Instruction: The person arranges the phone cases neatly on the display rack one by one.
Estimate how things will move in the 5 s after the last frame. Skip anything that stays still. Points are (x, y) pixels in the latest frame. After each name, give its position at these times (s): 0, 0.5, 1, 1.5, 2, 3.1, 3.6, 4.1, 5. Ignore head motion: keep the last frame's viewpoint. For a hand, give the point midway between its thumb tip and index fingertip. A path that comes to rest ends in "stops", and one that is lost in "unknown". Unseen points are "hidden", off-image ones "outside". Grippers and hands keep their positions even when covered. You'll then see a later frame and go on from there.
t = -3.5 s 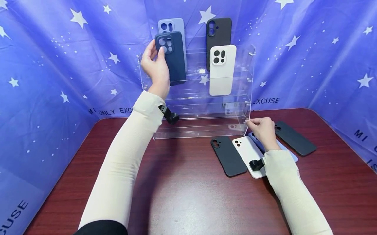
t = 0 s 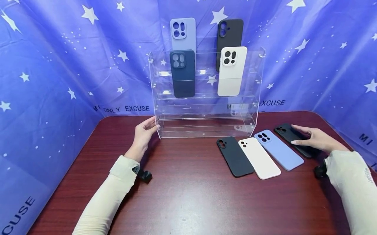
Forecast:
black phone case with square camera cutout: (297, 140) (296, 140) (296, 139) (299, 138) (306, 130) (222, 96) (205, 80) (193, 84) (184, 94)
right hand: (297, 134) (299, 136) (299, 134) (305, 130) (310, 119) (235, 91) (216, 78) (203, 82) (195, 94)

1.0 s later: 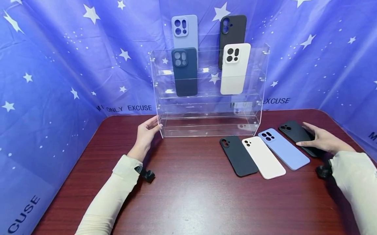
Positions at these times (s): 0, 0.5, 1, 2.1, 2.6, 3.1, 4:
black phone case with square camera cutout: (302, 138) (305, 137) (312, 128) (225, 94) (207, 78) (195, 82) (187, 93)
right hand: (304, 133) (311, 128) (316, 118) (238, 90) (218, 76) (205, 81) (198, 92)

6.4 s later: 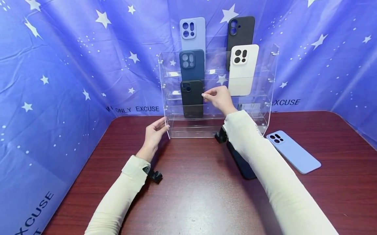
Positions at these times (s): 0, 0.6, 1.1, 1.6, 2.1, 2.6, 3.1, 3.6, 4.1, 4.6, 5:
light blue phone case: (294, 151) (294, 151) (294, 151) (294, 151) (294, 152) (293, 151) (296, 149) (301, 140) (283, 115) (256, 86) (248, 75)
right hand: (206, 94) (246, 107) (286, 136) (291, 143) (291, 144) (291, 141) (299, 134) (307, 126) (292, 104) (270, 75) (262, 67)

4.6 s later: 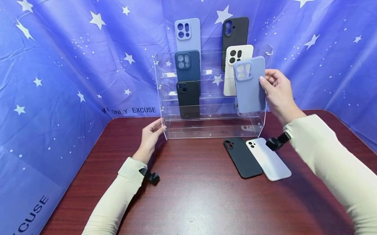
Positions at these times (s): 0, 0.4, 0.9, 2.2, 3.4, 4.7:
light blue phone case: (250, 86) (243, 75) (234, 87) (236, 96) stops
right hand: (265, 75) (257, 67) (247, 77) (251, 88) (273, 126) (264, 147)

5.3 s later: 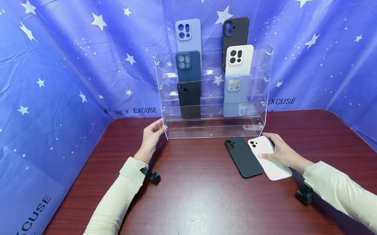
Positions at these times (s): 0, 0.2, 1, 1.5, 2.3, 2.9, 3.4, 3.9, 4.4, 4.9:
white phone case: (270, 158) (270, 158) (275, 157) (254, 136) (204, 105) (192, 112) (190, 119) stops
right hand: (265, 145) (265, 145) (275, 138) (258, 117) (215, 94) (202, 103) (200, 110) (199, 114) (200, 115) (210, 116)

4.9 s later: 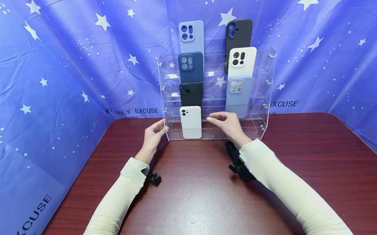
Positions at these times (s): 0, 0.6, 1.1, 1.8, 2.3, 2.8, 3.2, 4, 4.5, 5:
black phone case with oval camera cutout: (240, 161) (240, 161) (240, 161) (243, 160) (242, 160) (243, 161) (244, 163) (245, 115) (241, 106) (239, 116)
right hand: (212, 117) (246, 133) (246, 142) (236, 149) (235, 149) (239, 142) (237, 143) (253, 99) (253, 92) (252, 104)

